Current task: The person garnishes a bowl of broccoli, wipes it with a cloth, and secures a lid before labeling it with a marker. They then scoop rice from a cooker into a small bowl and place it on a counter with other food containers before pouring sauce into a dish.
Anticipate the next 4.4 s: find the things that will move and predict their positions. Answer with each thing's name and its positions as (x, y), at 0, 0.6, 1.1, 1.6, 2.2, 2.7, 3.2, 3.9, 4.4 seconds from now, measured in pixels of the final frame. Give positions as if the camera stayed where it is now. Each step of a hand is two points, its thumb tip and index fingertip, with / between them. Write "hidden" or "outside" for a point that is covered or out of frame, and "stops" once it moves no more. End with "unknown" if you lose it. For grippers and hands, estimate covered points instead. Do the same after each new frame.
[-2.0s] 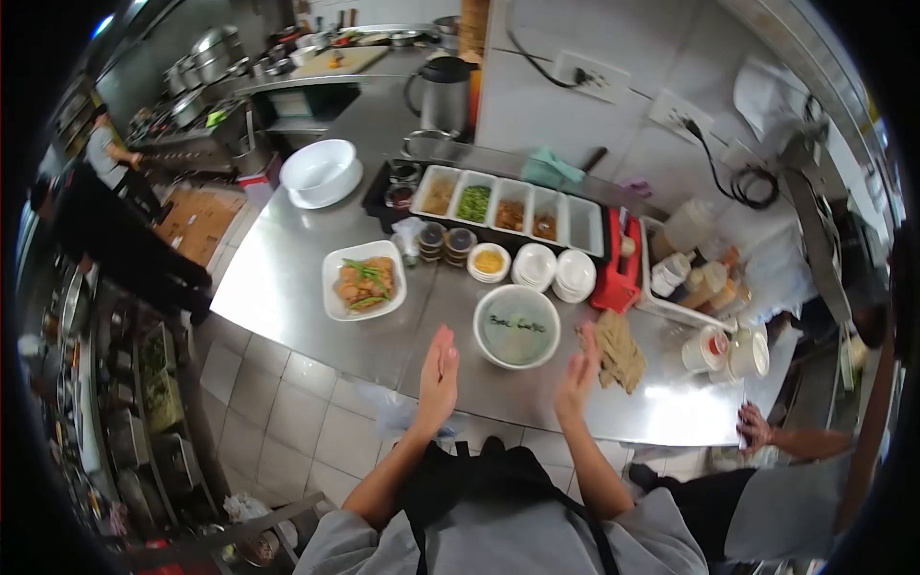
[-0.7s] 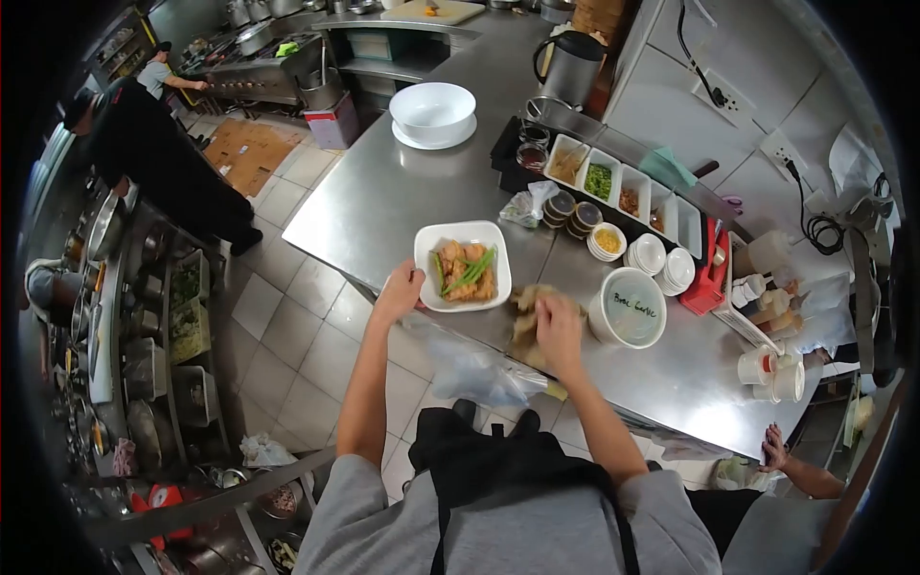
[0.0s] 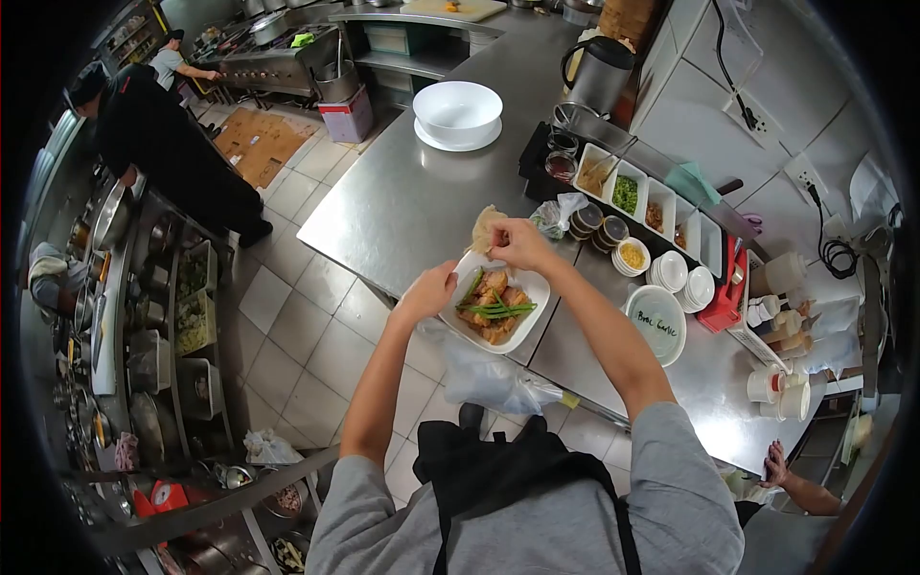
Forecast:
square white dish of fried food: (494, 305) (497, 301) (498, 290) (519, 301) (535, 287) (547, 284) stops
crumpled brown cloth: (487, 230) (498, 234) (543, 253) (517, 365) (692, 400) (728, 371) stops
large squeeze bottle of brown sauce: (778, 276) (778, 276) (778, 276) (778, 276) (778, 276) (778, 276) (781, 265) (790, 391) (757, 434)
small white sauce cup: (700, 285) (700, 285) (700, 285) (700, 285) (700, 285) (700, 285) (703, 287) (707, 393) (717, 397)
left hand: (455, 270)/(455, 268) (452, 282)/(450, 276) (460, 255)/(456, 268) (489, 340)/(494, 334) (496, 309)/(501, 308) (585, 281)/(574, 286) (692, 294)/(693, 291) (697, 413)/(702, 403) (719, 392)/(713, 387)
right hand: (492, 250)/(498, 242) (497, 257)/(499, 247) (550, 265)/(540, 257) (564, 324)/(537, 312) (702, 394)/(699, 387) (801, 286)/(814, 288) (784, 258)/(806, 249) (794, 398)/(812, 372) (761, 441)/(768, 401)

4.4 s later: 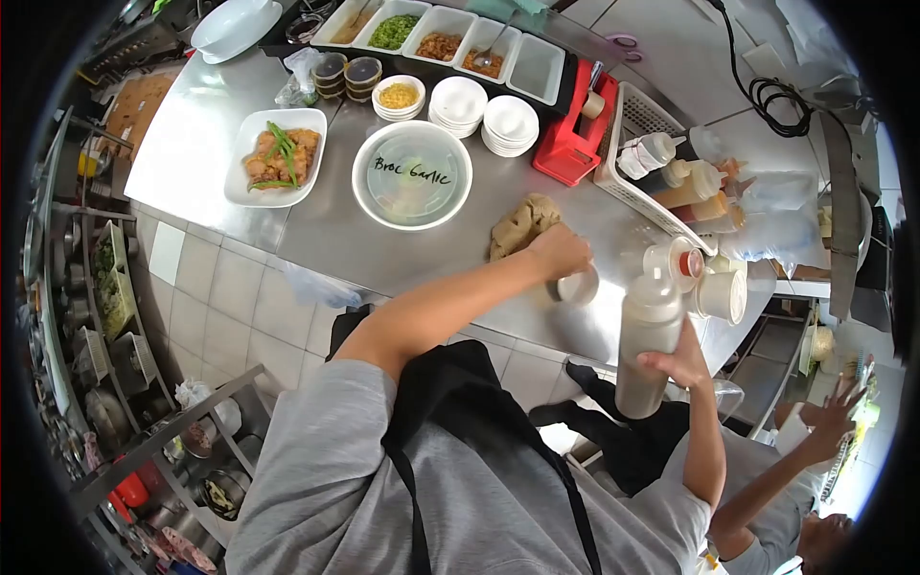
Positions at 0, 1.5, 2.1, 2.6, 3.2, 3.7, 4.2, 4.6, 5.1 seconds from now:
large squeeze bottle of brown sauce: (648, 339) (637, 375) (625, 377) (616, 379) (616, 362) (746, 106) (673, 77) (674, 73) (671, 107)
left hand: (584, 269)/(576, 262) (566, 271)/(550, 272) (581, 252)/(575, 249) (568, 230)/(556, 228) (510, 237)/(502, 234) (506, 260)/(502, 266) (350, 347)/(350, 324) (324, 376)/(320, 365) (310, 357)/(307, 351)
right hand: (644, 355)/(663, 290) (618, 340)/(614, 333) (618, 351)/(617, 337) (617, 361)/(622, 336) (618, 357)/(638, 316) (760, 105)/(800, 111) (670, 53)/(730, 60) (676, 64)/(738, 58) (683, 96)/(717, 113)

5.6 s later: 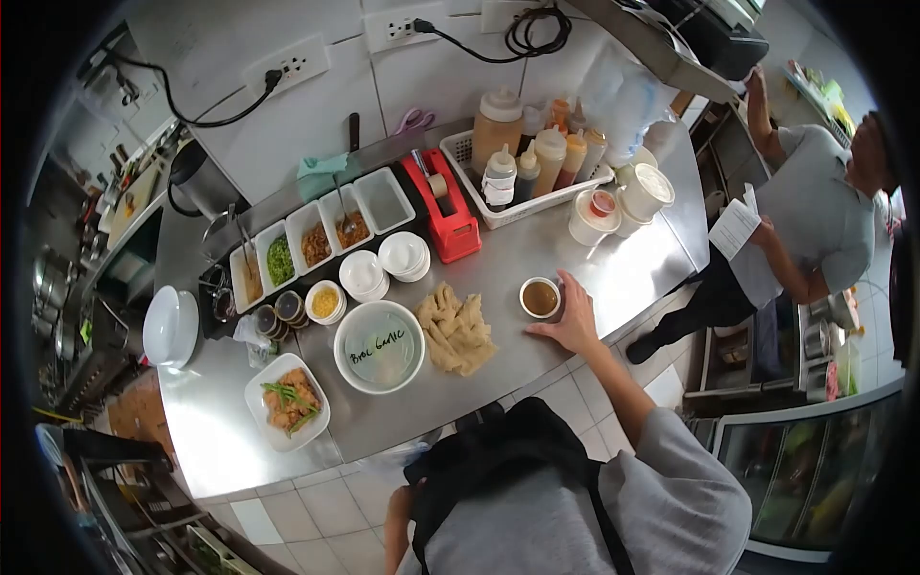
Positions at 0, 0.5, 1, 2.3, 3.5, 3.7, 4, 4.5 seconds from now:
square white dish of fried food: (287, 402) (287, 402) (287, 402) (286, 400) (500, 284) (491, 272) stops
small white sauce cup: (540, 298) (631, 267) hidden hidden (650, 161) stops
left hand: (424, 479)/(417, 486) (427, 482)/(428, 493) (500, 483)/(493, 483) (301, 424)/(297, 429) (543, 319)/(533, 312) (593, 320)/(564, 315) (697, 366)/(689, 363) (770, 314)/(765, 301)
right hand: (533, 325)/(563, 270) (614, 272)/(639, 244) (654, 187)/(673, 174) (646, 392)/(645, 392) (638, 566)/(633, 570) (680, 536)/(677, 540) (725, 423)/(723, 423) (776, 310)/(777, 308)

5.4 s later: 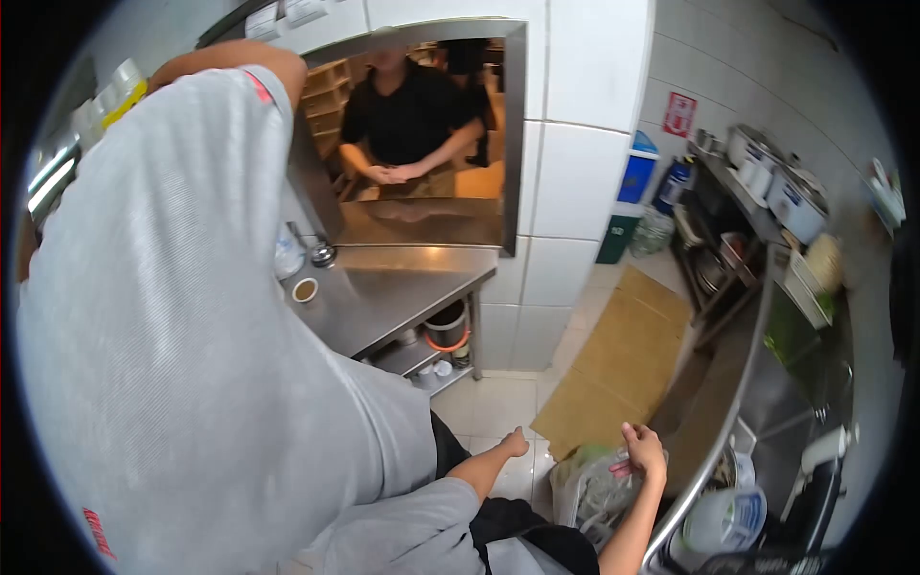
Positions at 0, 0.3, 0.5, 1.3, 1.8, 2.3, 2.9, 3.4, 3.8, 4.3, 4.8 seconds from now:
small white rice bowl: hidden hidden hidden (749, 163) (749, 163) (749, 161) (750, 160) (745, 142) (733, 136) (729, 137) (710, 142)
steel rice cooker lid: (756, 141) (756, 141) (756, 141) (756, 141) (756, 141) (756, 141) (756, 141) (756, 141) (756, 140) (772, 141) (818, 212)
left hand: (527, 442)/(517, 425) (566, 394)/(566, 393) (615, 346)/(614, 350) (720, 202)/(720, 202) (676, 197)/(672, 197) (717, 148)/(718, 152) (745, 163)/(748, 157) (736, 143)/(739, 145) (724, 127)/(732, 135) (720, 129)/(729, 136) (700, 135)/(707, 142)
right hand: (627, 422)/(635, 422) (661, 357)/(661, 363) (688, 314)/(686, 318) (719, 219)/(707, 220) (728, 160)/(727, 161) (745, 162)/(746, 163) (747, 159)/(747, 161) (743, 141)/(743, 141) (762, 132)/(765, 129) (777, 132)/(780, 129) (824, 187)/(827, 189)

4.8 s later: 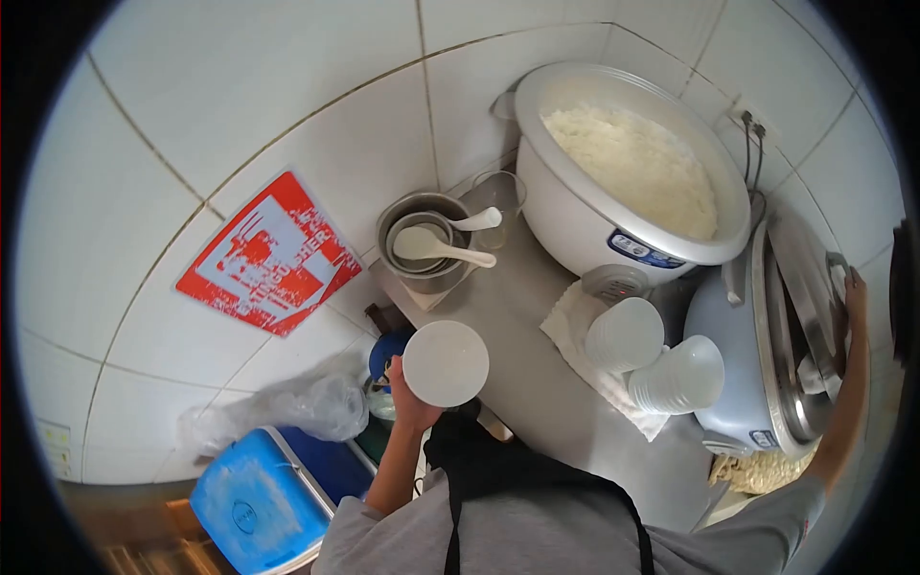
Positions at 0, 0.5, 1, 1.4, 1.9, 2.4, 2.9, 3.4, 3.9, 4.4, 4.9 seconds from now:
small white rice bowl: (446, 364) (438, 366) (445, 336) (576, 101) (608, 104) (600, 97) (606, 99) (599, 101) (654, 121) (653, 109) (644, 116)
white plastic rice paddle: (436, 249) (430, 247) (417, 182) (690, 137) (712, 188) (692, 211) (656, 216) (640, 188) (701, 68) (710, 146) (682, 102)
left hand: (390, 354)/(433, 334) (387, 365)/(423, 340) (365, 339)/(433, 275) (535, 127)/(514, 91) (633, 123)/(555, 80) (623, 114)/(557, 72) (620, 106)/(561, 69) (592, 73)/(580, 78) (622, 85)/(653, 106) (625, 70)/(651, 94) (619, 76)/(634, 96)
right hand: (848, 269)/(850, 260) (473, 254)/(475, 246) (483, 187)/(469, 164) (707, 126)/(704, 126) (745, 192)/(732, 185) (726, 213)/(713, 206) (691, 221)/(676, 213) (688, 197)/(673, 197) (755, 96)/(734, 82) (750, 160)/(740, 153) (742, 131)/(733, 118)

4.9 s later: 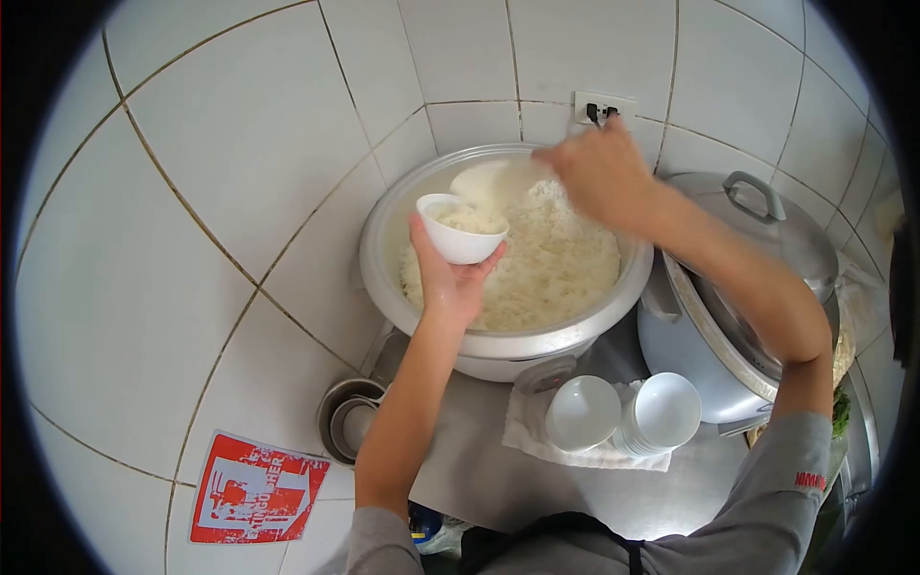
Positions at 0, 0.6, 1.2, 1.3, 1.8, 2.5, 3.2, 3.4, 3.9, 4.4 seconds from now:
small white rice bowl: (463, 229) (436, 241) (426, 243) (424, 244) (416, 245) (424, 237) (493, 210) (488, 214) (481, 215) (481, 223)
white plastic rice paddle: (497, 178) (600, 243) (575, 281) (568, 283) (503, 280) (483, 175) (513, 186) (526, 133) (550, 121) (537, 149)
left hand: (412, 211)/(449, 205) (400, 245)/(392, 224) unknown
right hand: (572, 166)/(557, 155) (631, 227)/(626, 221) (608, 264)/(608, 265) (605, 269)/(604, 271) (528, 280)/(528, 276) (528, 178)/(533, 179) (580, 167)/(559, 156) (606, 142)/(579, 126) (615, 137)/(599, 132) (612, 149)/(591, 136)

